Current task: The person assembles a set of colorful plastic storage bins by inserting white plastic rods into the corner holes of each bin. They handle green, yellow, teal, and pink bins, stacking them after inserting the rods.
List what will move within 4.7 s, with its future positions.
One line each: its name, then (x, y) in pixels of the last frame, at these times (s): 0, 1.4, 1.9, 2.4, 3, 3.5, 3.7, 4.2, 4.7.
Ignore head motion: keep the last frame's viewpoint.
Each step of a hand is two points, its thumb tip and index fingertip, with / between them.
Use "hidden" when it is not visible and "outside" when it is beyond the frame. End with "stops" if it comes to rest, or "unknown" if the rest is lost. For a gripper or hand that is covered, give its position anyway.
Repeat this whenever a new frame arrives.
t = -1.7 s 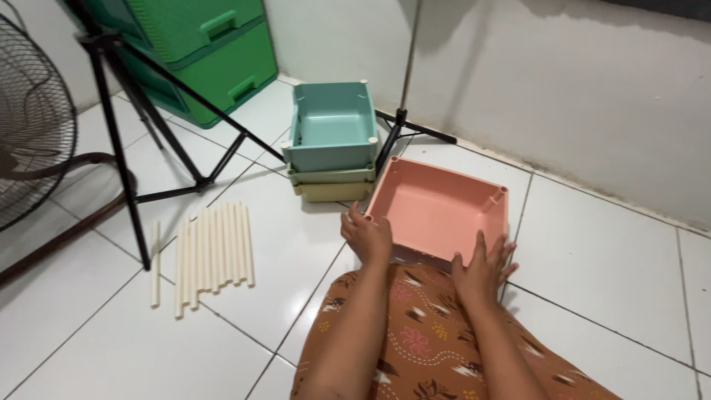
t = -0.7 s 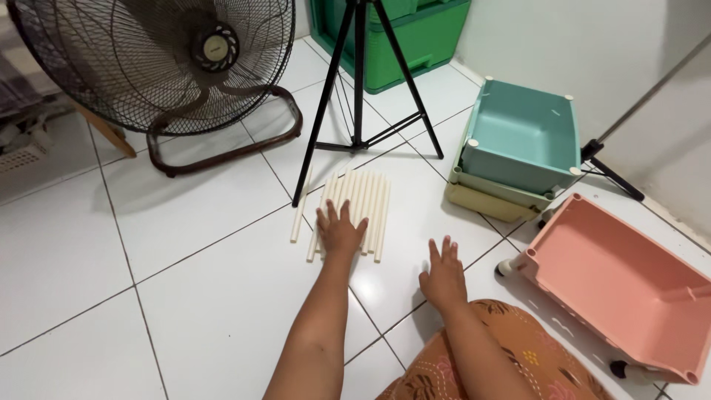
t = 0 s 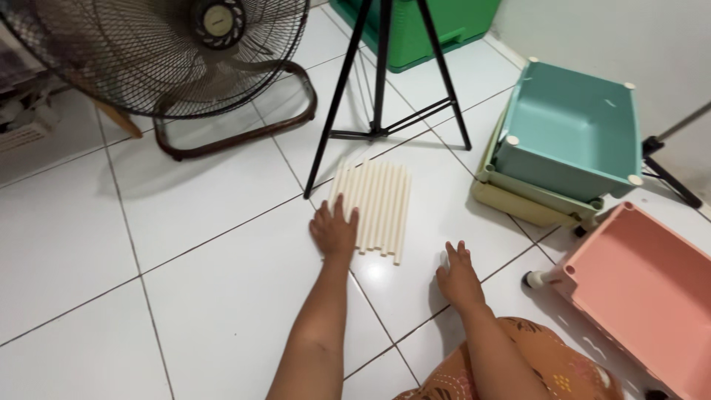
pink plastic bin with wheels: (650, 298) (650, 298) (666, 320) (671, 319) (675, 328) stops
bunch of white plastic rods: (371, 209) (492, 259) (504, 284) stops
white plastic rod: hidden hidden (454, 232) (666, 261) (661, 273) (674, 280) (691, 289) (673, 291) (669, 286)
left hand: (354, 211)/(338, 196) (434, 244)/(442, 222) (441, 245)/(434, 234) (627, 267)/(619, 242) (608, 281)/(604, 255) (616, 285)/(616, 259) (621, 292)/(625, 267) (622, 294)/(623, 281) (615, 291)/(621, 277)
right hand: (440, 270)/(450, 242) (471, 286)/(497, 266) (563, 287)/(577, 271) (576, 304)/(575, 296) (583, 306)/(594, 296) (585, 310)/(589, 297) stops

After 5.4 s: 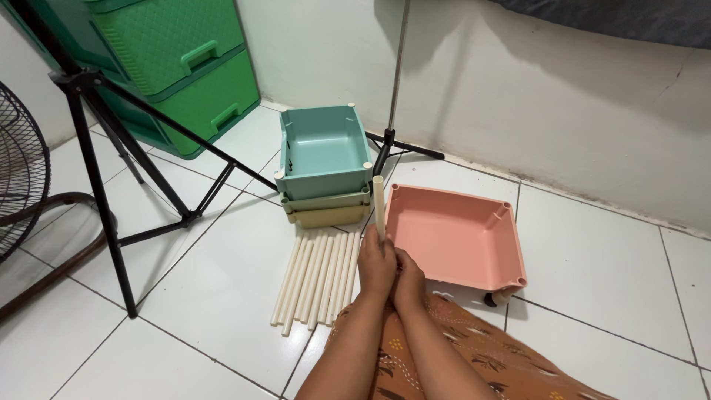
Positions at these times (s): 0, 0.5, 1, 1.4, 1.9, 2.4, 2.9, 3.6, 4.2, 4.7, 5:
white plastic rod: hidden hidden hidden hidden hidden hidden hidden hidden (292, 263) (287, 269) (287, 247)
left hand: (386, 238)/(383, 226) (390, 241)/(387, 232) (390, 243)/(387, 235) (392, 245)/(388, 237) (393, 242)/(388, 236) (404, 211)/(402, 219) (404, 213)/(399, 223) (364, 217)/(365, 212) (284, 288)/(281, 276) (282, 296)/(277, 293) (288, 288)/(278, 274)
right hand: (393, 259)/(388, 250) (390, 259)/(388, 252) (387, 259)/(387, 252) (387, 259)/(390, 255) (389, 262)/(390, 254) (391, 266)/(394, 263) (389, 267)/(392, 260) (367, 267)/(387, 228) (329, 288)/(310, 249) (327, 293)/(314, 254) (318, 291)/(316, 253)

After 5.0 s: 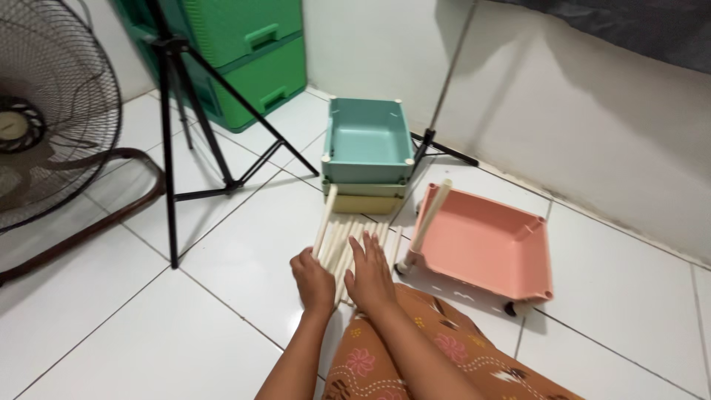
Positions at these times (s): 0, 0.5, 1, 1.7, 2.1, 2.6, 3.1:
white plastic rod: (323, 226) (548, 215) (576, 269) (586, 272) stops
left hand: (319, 265)/(311, 250) (528, 254)/(524, 231) (528, 300)/(532, 284) (521, 304)/(528, 291) (509, 301)/(518, 286) (499, 287)/(496, 267) (499, 286)/(492, 271)
right hand: (350, 271)/(354, 236) (513, 268)/(517, 254) (547, 292)/(554, 289) (544, 289)/(554, 288) (544, 290)/(553, 290) (545, 291)/(554, 291) (544, 288)/(553, 285)

